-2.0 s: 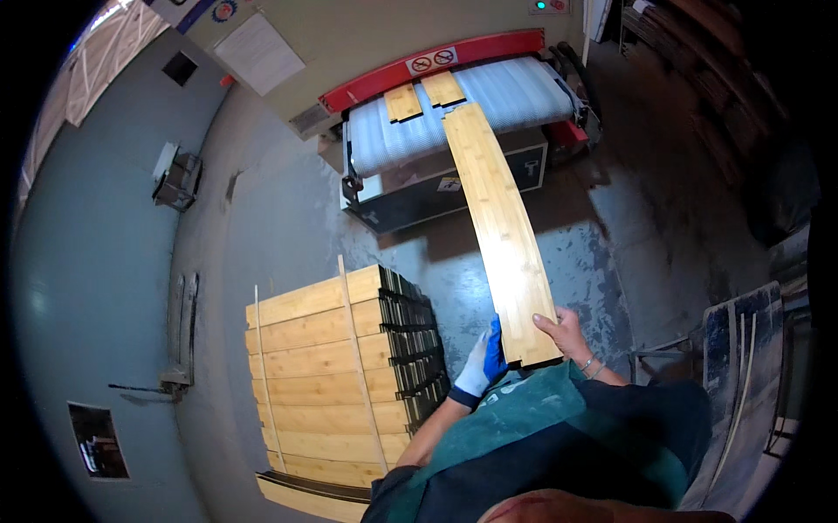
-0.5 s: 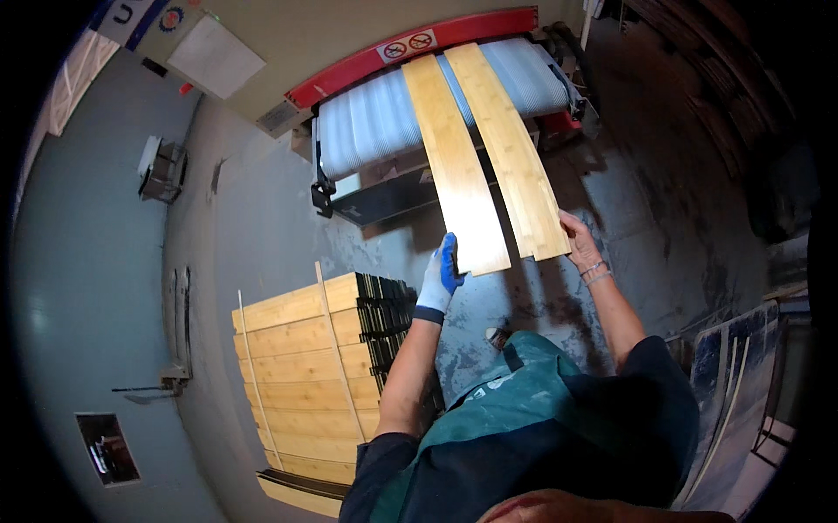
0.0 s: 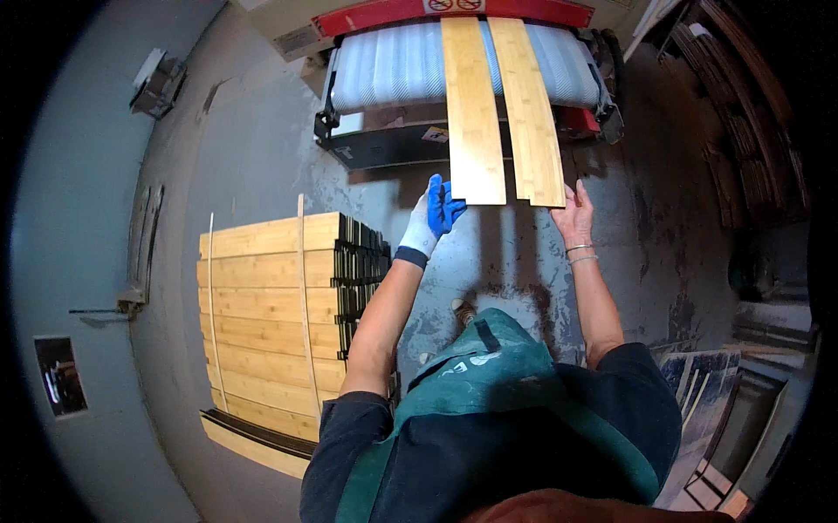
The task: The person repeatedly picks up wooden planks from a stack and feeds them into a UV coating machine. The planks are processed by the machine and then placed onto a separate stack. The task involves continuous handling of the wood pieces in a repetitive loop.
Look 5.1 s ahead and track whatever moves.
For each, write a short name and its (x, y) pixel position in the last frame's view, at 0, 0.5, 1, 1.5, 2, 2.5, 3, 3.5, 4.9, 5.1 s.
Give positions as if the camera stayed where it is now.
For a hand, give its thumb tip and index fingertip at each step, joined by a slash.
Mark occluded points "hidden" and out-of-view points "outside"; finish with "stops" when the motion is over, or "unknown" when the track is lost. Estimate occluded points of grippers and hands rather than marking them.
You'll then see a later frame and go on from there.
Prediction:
light wooden plank: (529, 105) (501, 122) (501, 122) (501, 122) (501, 122) (501, 122) hidden hidden hidden hidden
light wooden plank: (473, 107) (434, 125) (434, 125) (434, 125) (434, 125) (434, 125) hidden hidden hidden hidden
light wooden plank: (253, 451) (253, 451) (253, 451) (258, 462) (287, 436) (353, 320) (460, 274) (494, 224) (489, 120) (494, 109)
light wooden plank: hidden hidden hidden hidden hidden hidden hidden (435, 233) (430, 124) (437, 111)
left hand: (435, 175)/(460, 181) (365, 307)/(386, 295) (320, 486)/(316, 492) (323, 466)/(327, 468) (306, 435)/(308, 411) (348, 336)/(369, 318) (428, 345)/(450, 330) (416, 317)/(430, 315) (401, 207)/(398, 198) (373, 213)/(400, 214)
right hand: (580, 179)/(558, 178) (536, 210)/(520, 211) (331, 393)/(335, 398) (317, 456)/(322, 440) (349, 424)/(358, 410) (425, 393)/(431, 376) (475, 353)/(477, 344) (514, 310)/(509, 305) (527, 187)/(514, 182) (540, 174)/(519, 174)

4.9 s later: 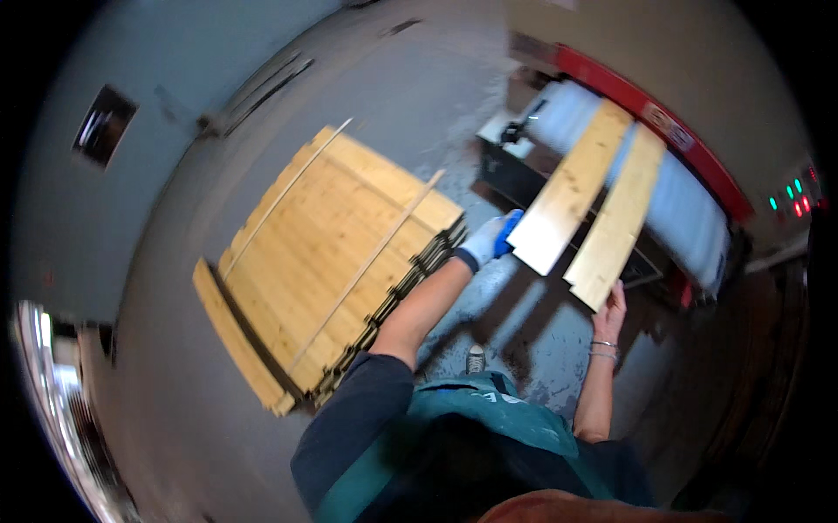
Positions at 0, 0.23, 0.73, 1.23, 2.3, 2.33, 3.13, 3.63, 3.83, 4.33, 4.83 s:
light wooden plank: (621, 216) (627, 210) (649, 160) (649, 160) (649, 160) (649, 160) (649, 160) (649, 160) (649, 160) hidden hidden
light wooden plank: (572, 187) (584, 181) (609, 129) (609, 129) (609, 129) (609, 129) (609, 129) (609, 129) (609, 129) hidden hidden
light wooden plank: (236, 340) (236, 340) (236, 340) (226, 350) (386, 287) (401, 285) (597, 315) (646, 337) (655, 321) (665, 292) (667, 265)
light wooden plank: hidden hidden hidden hidden hidden hidden (541, 324) (583, 286) (600, 274) (618, 246) (623, 231)
left hand: (526, 233)/(525, 225) (502, 221)/(518, 237) (291, 360)/(291, 358) (268, 393)/(267, 395) (375, 312)/(406, 310) (388, 314)/(418, 315) (477, 389)/(490, 368) (513, 355)/(497, 365) (539, 336)/(520, 349) (573, 305)/(557, 315) (586, 287)/(573, 296)
right hand: (617, 283)/(609, 273) (631, 280)/(616, 270) (427, 331)/(423, 337) (279, 384)/(291, 385) (409, 376)/(422, 370) (420, 379)/(433, 373) (541, 383)/(540, 375) (586, 400)/(582, 392) (602, 380)/(596, 374) (623, 352)/(616, 345) (637, 327)/(629, 320)

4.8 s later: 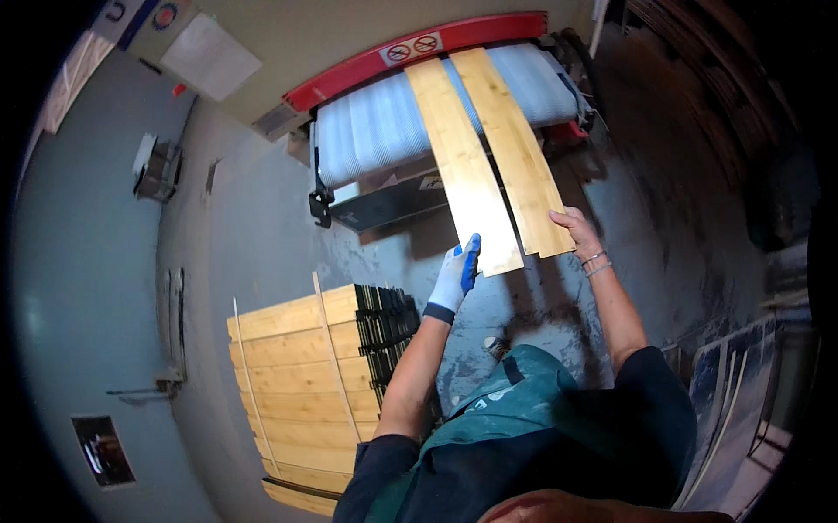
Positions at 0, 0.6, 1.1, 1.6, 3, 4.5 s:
light wooden plank: (513, 148) (503, 131) (497, 103) (497, 103) (497, 103) hidden
light wooden plank: (461, 163) (457, 148) (448, 112) (448, 112) (448, 112) hidden
light wooden plank: (299, 501) (299, 501) (299, 501) outside (425, 348) (471, 203)
left hand: (477, 237)/(477, 254) (443, 242)/(466, 240) (365, 477)/(363, 475) (379, 518)/(385, 518) (422, 361)/(444, 345) (399, 298)/(401, 288)
right hand: (552, 212)/(542, 213) (579, 187)/(561, 186) (425, 375)/(426, 381) (390, 500)/(396, 495) (474, 392)/(479, 375) (502, 270)/(492, 269)

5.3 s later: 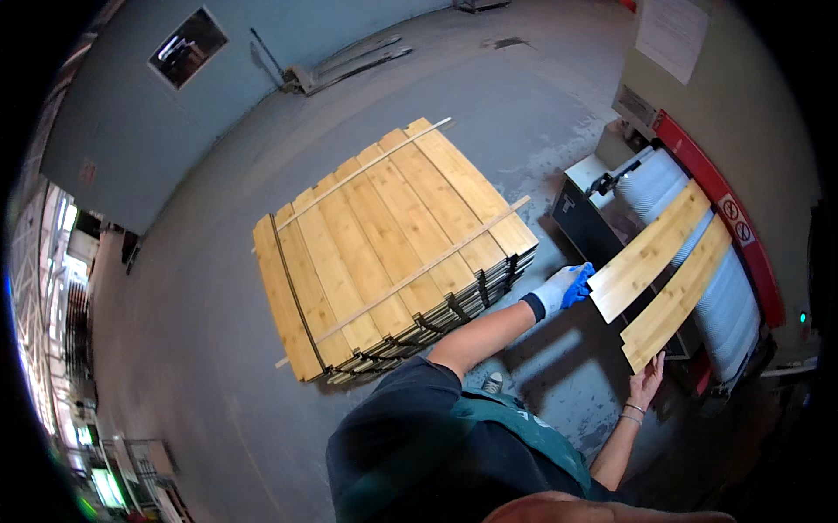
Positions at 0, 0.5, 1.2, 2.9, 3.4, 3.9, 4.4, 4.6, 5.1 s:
light wooden plank: (681, 298) (715, 266) (715, 266) (715, 266) (715, 266) (715, 266) hidden hidden hidden
light wooden plank: (651, 252) (689, 221) (689, 221) (689, 221) (689, 221) (689, 221) hidden hidden hidden
light wooden plank: (283, 301) (283, 301) (237, 312) (642, 411) (680, 416) (701, 424) (718, 394) (716, 375) (707, 349)
light wooden plank: hidden hidden hidden hidden (614, 340) (646, 343) (668, 320) (672, 317) (680, 310)
left hand: (589, 262)/(595, 275) (414, 294)/(425, 293) (294, 371)/(301, 377) (552, 392)/(564, 390) (535, 396)/(544, 382) (575, 377)/(558, 387) (604, 353)/(589, 362) (612, 346)/(603, 353) (626, 346)/(627, 338)
right hand: (664, 355)/(653, 343) (604, 357)/(593, 352) (315, 367)/(319, 370) (550, 440)/(557, 433) (590, 431)/(587, 422) (615, 439)/(611, 430) (644, 414)/(639, 406) (650, 407)/(646, 398) (670, 406)/(666, 396)

